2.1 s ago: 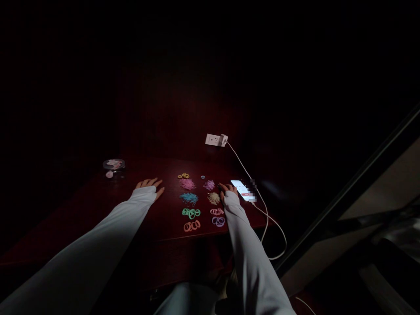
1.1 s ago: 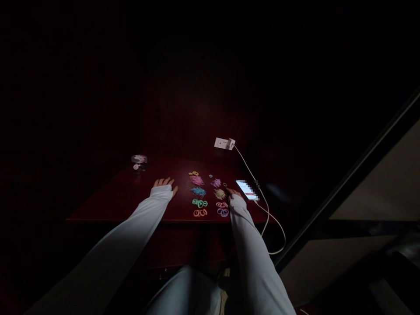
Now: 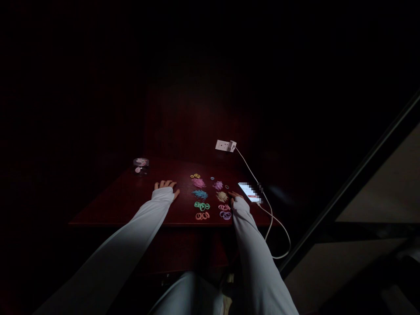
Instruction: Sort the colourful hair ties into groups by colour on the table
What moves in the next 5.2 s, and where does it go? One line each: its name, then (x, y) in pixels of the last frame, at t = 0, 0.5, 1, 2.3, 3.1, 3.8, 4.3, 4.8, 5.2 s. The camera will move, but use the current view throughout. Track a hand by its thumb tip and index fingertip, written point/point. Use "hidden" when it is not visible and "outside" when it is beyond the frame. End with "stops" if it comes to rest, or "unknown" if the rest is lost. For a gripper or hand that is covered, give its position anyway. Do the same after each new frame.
right hand: (233, 199)/(227, 192) (232, 199)/(227, 192) (232, 198)/(227, 192) (232, 198)/(228, 192) (231, 197)/(228, 189) (230, 194)/(227, 187) stops

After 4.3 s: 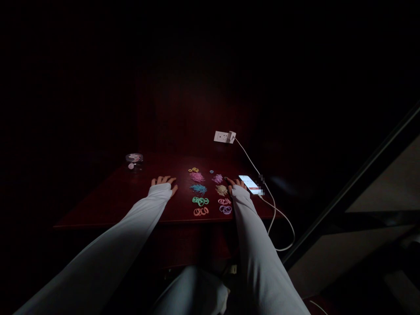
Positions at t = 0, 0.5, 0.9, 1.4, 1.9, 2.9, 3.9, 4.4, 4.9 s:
left hand: (174, 185)/(175, 179) (175, 184)/(175, 178) (175, 185)/(175, 179) (175, 184)/(176, 179) (176, 184)/(176, 179) (175, 185)/(176, 179) (175, 184)/(174, 178) (165, 183)/(167, 176) (154, 179)/(156, 175)

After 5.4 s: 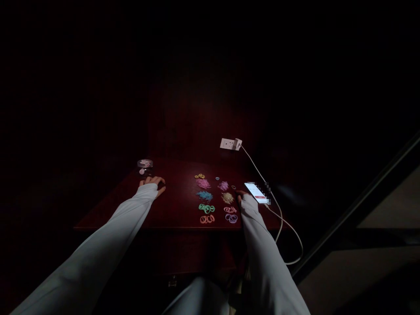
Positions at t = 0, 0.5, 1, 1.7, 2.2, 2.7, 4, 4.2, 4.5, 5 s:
small olive-yellow hair tie: (234, 187) (234, 187) (234, 187) (234, 187) (234, 187) (234, 187) (234, 187) (234, 187) (232, 188) (229, 180)
right hand: (239, 196)/(235, 191) (234, 191)/(228, 182) (231, 191)/(226, 186) (235, 188)/(230, 187) (233, 190)/(227, 193) (231, 190)/(224, 193) (237, 195)/(235, 188) (238, 194)/(235, 187) (237, 194)/(234, 188) (233, 187)/(230, 181)

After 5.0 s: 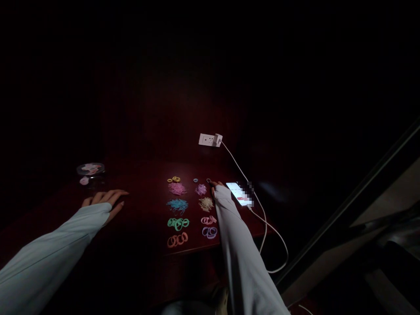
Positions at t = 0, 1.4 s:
right hand: (213, 187)/(211, 181) (222, 199)/(219, 192)

